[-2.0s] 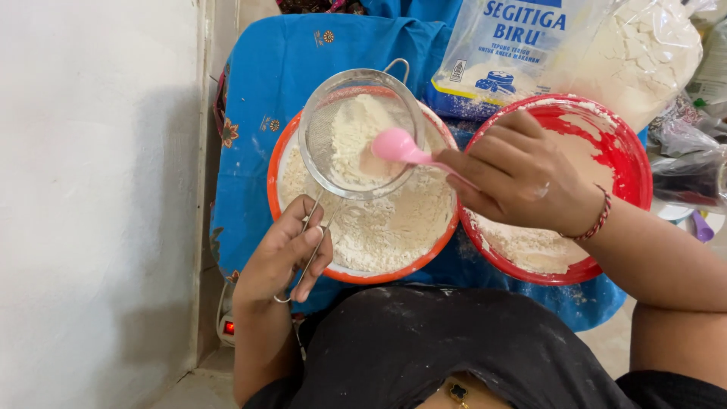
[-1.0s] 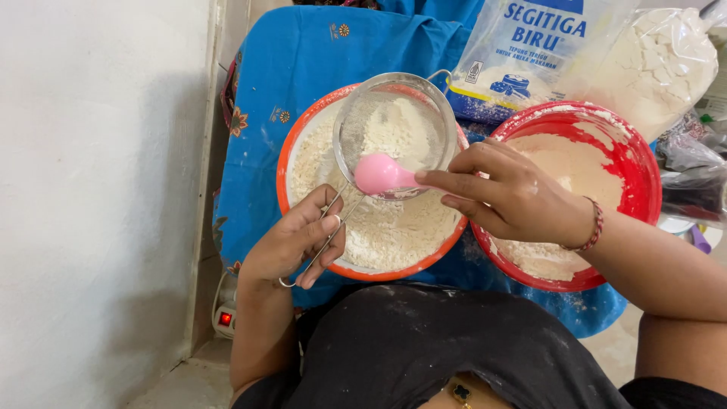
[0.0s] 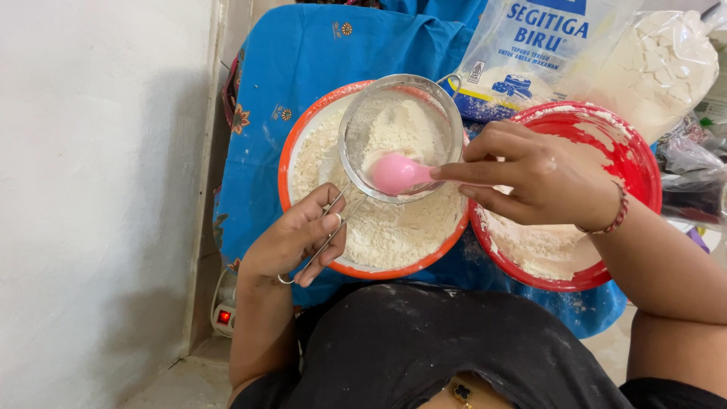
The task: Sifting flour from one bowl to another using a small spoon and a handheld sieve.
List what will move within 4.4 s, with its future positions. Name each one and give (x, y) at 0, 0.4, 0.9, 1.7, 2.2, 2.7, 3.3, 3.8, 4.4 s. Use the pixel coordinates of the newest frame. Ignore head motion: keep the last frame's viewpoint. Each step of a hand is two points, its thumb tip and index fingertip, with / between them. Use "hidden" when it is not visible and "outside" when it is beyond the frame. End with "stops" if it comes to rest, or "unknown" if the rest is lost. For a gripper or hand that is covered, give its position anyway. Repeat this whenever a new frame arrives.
pink plastic spoon: (427, 174) (449, 118) (449, 161) (440, 145) (431, 159) (434, 159) (437, 176) (430, 161) (431, 171)
left hand: (333, 218)/(346, 213) (338, 220)/(344, 219) (339, 219)/(344, 216) (335, 220)/(339, 217) (332, 213)/(332, 214) (333, 214)/(331, 213) (335, 217)/(336, 216) (337, 221)/(346, 216) (337, 223)/(344, 218)
right hand: (466, 188)/(440, 175) (482, 136)/(470, 112) (485, 159)/(472, 152) (468, 149)/(459, 137) (455, 173)/(447, 158) (464, 171)/(456, 156) (470, 178)/(457, 169) (457, 170)/(444, 158) (462, 177)/(450, 168)

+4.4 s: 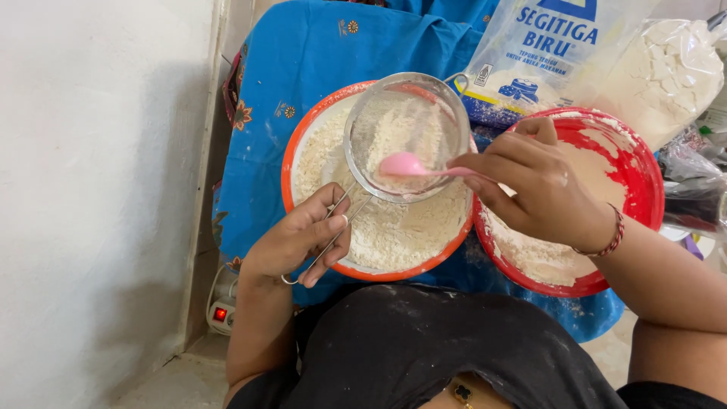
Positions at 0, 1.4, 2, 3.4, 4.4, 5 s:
pink plastic spoon: (436, 173) (457, 160) (457, 160) (439, 166) (455, 131) (462, 122)
right hand: (467, 179)/(456, 170) (490, 161)/(475, 144) (493, 160)/(476, 144) (469, 171)/(453, 152) (480, 142)/(475, 121) (483, 136)/(488, 118)

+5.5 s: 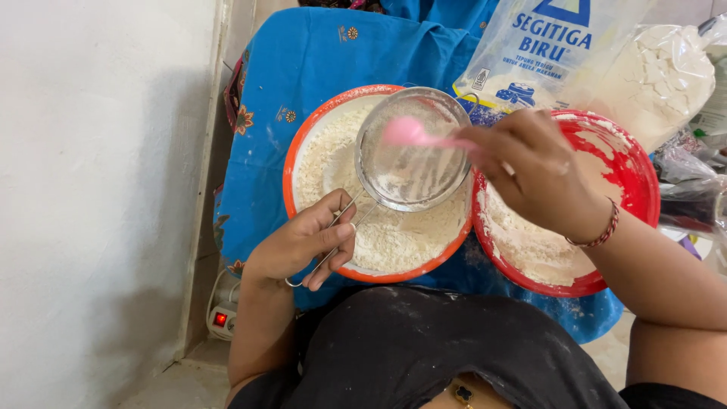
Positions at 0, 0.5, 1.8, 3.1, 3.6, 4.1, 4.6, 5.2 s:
metal mesh sieve: (413, 150) (408, 144) (395, 128) (409, 143) stops
pink plastic spoon: (437, 141) (440, 181) (530, 190) (448, 134) (463, 127) (461, 137) (461, 125) (442, 148)
left hand: (348, 227)/(345, 227) (344, 224)/(343, 223) (342, 214)/(343, 210) (347, 225)/(349, 220) stops
right hand: (470, 153)/(459, 136) (467, 189)/(455, 175) (563, 182)/(550, 189) (478, 147)/(470, 130) (503, 116)/(488, 117) (494, 132)/(485, 126) (495, 126)/(489, 116) (472, 153)/(465, 141)

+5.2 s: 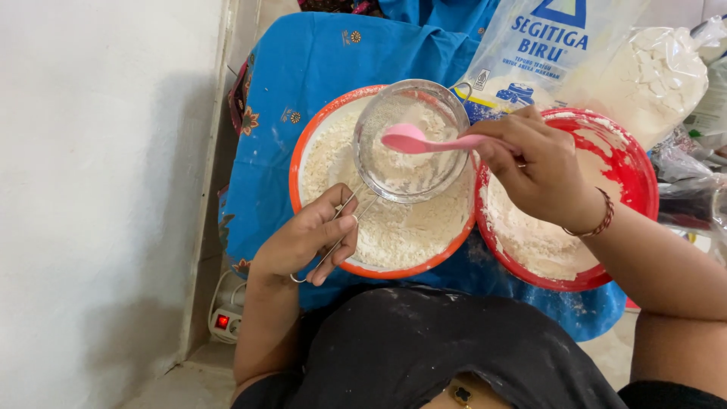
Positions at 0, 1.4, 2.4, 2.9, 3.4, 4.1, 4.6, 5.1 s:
metal mesh sieve: (411, 142) (391, 128) (405, 137) stops
pink plastic spoon: (443, 145) (444, 143) (438, 154) (416, 173) (445, 152) (445, 136) (446, 133) (454, 125)
right hand: (473, 150)/(466, 138) (469, 150)/(462, 142) (464, 159)/(457, 150) (445, 188)/(436, 169) (471, 153)/(465, 145) (473, 144)/(470, 135) (467, 143)/(468, 133) (477, 134)/(479, 125)

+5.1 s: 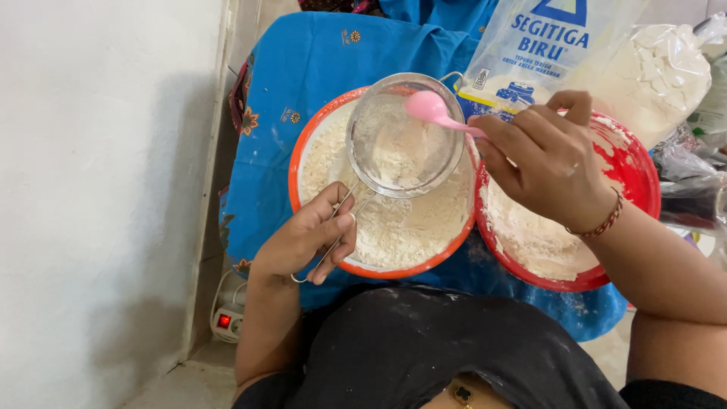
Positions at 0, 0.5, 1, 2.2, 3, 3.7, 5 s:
pink plastic spoon: (454, 124) (444, 157) (444, 125) (444, 151) (431, 170) (444, 156) (430, 178)
right hand: (477, 133)/(479, 124) (475, 156)/(463, 146) (468, 135)/(468, 126) (470, 144)/(461, 140) (459, 175)/(448, 165) (471, 161)/(471, 154) (459, 183)/(452, 174)

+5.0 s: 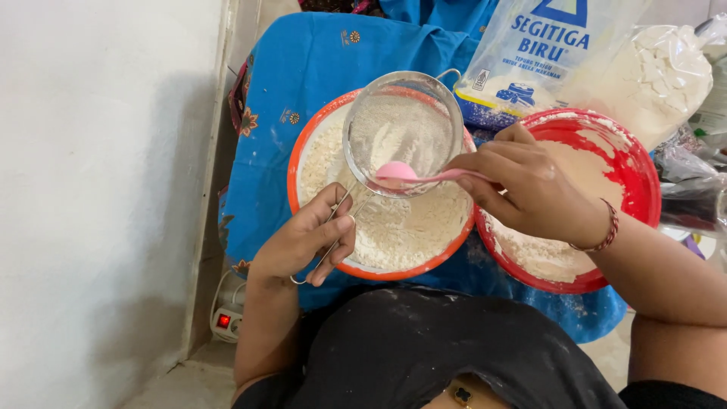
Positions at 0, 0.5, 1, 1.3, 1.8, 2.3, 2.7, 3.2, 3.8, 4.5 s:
metal mesh sieve: (402, 135) (403, 136) (409, 139) (403, 137) (403, 136) (406, 136) (377, 112) (349, 92) (380, 71) (383, 72)
pink plastic spoon: (431, 178) (440, 147) (432, 170) (431, 168) (431, 176) (445, 151) (474, 140) (438, 150) (433, 185) (420, 193)
left hand: (347, 220)/(342, 218) (346, 220)/(341, 216) (348, 221)/(345, 219) (347, 220)/(341, 218) (347, 220)/(342, 218) (344, 221)/(339, 219) (327, 208)/(321, 208) (313, 189)/(323, 202) (319, 168)/(333, 189) (318, 164)/(333, 188)
right hand: (460, 184)/(453, 174) (465, 153)/(460, 143) (461, 177)/(453, 166) (455, 182)/(446, 167) (456, 191)/(443, 176) (470, 162)/(462, 155) (510, 149)/(494, 140) (444, 160)/(442, 149) (444, 189)/(441, 178) (429, 200)/(426, 187)

